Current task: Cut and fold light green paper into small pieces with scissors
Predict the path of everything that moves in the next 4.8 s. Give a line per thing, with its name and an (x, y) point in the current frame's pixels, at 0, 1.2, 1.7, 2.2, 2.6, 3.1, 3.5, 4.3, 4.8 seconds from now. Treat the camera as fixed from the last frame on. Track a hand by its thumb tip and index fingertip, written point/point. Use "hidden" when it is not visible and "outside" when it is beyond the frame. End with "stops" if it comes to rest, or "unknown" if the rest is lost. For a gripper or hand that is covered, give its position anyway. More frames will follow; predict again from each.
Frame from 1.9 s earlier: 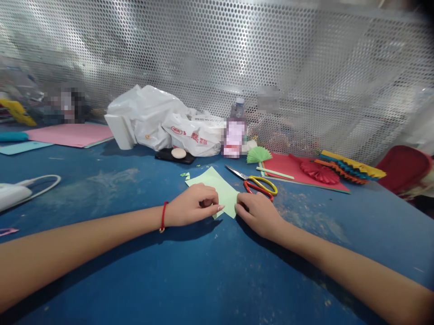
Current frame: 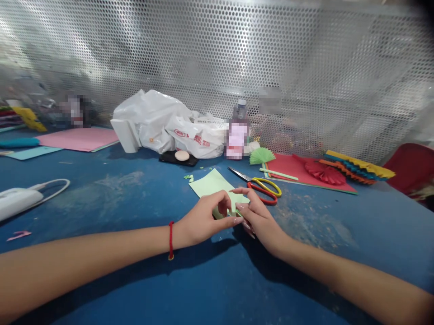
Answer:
small light green paper piece: (235, 205) (234, 203) (233, 206) (228, 210) (228, 211) (228, 211) (230, 205) stops
left hand: (243, 220)/(229, 212) (237, 215)/(230, 219) (234, 213)/(230, 216) (224, 205)/(223, 209) (226, 211)/(222, 214) (227, 211)/(223, 215) (237, 209)/(226, 210) (230, 210)/(227, 211) (228, 208)/(228, 210)
right hand: (236, 204)/(232, 196) (233, 204)/(229, 197) (235, 203)/(234, 199) (235, 210)/(235, 203) (231, 208)/(235, 208) (233, 208)/(239, 203) (239, 201)/(242, 200) (241, 202)/(239, 205) (240, 204)/(237, 205)

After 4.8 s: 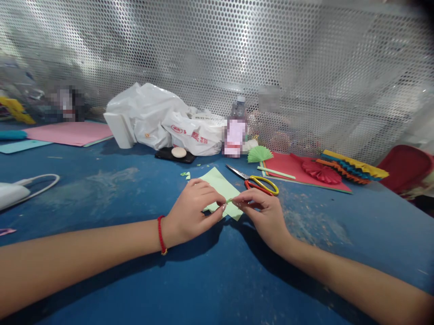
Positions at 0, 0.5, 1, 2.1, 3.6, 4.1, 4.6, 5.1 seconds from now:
small light green paper piece: (228, 205) (228, 204) (228, 207) (228, 208) (225, 204) (227, 204) (228, 205) (237, 207)
left hand: (225, 206)/(225, 208) (225, 207)/(225, 209) (225, 210)/(224, 212) (225, 211)/(225, 212) (225, 199)/(211, 206) (195, 165)/(193, 164) (223, 205)/(232, 186) (228, 224)/(240, 215)
right hand: (237, 202)/(234, 203) (236, 203)/(231, 203) (233, 206)/(231, 200) (230, 206)/(234, 192) (233, 204)/(235, 191) (236, 196)/(237, 189) (237, 196)/(238, 188) (234, 207)/(233, 182)

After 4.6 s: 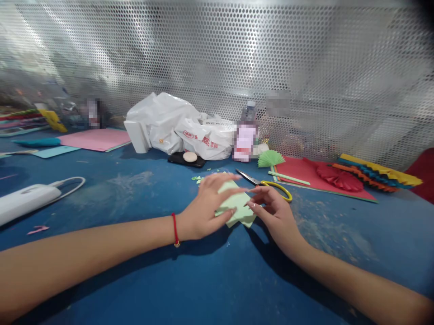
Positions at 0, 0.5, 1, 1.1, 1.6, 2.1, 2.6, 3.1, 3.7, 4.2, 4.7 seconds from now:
small light green paper piece: (240, 210) (249, 214) (247, 221) (245, 222) (246, 224) (250, 223) (251, 227) (251, 227) (245, 239) (236, 213) (234, 206)
left hand: (235, 210)/(244, 192) (240, 231)/(252, 222) (241, 233)/(251, 224) (241, 232)/(248, 216) (242, 235)/(244, 218) (240, 233)/(250, 220) (239, 259)/(264, 233) (239, 257)/(263, 232) (239, 253)/(260, 227) (239, 220)/(242, 198) (238, 219)/(238, 188)
right hand: (249, 202)/(250, 193) (245, 213)/(244, 188) (258, 210)/(250, 191) (254, 210)/(249, 191) (256, 201)/(254, 187) (260, 189)/(256, 188) (261, 188)/(257, 188) (261, 187)/(258, 186) (259, 190)/(257, 186) (254, 194)/(248, 193) (240, 211)/(240, 214)

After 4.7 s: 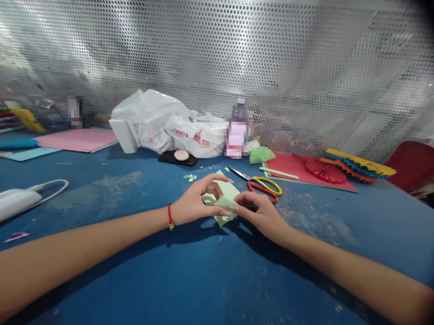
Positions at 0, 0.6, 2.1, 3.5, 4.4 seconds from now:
small light green paper piece: (225, 202) (228, 203) (231, 207) (229, 203) (225, 222)
left hand: (229, 215)/(229, 184) (229, 202)/(222, 210) (230, 208)/(223, 215) (230, 204)/(222, 213) (231, 208)/(216, 222)
right hand: (231, 207)/(232, 209) (232, 206)/(235, 209) (232, 202)/(238, 210) (233, 204)/(239, 209) (228, 222)/(235, 223)

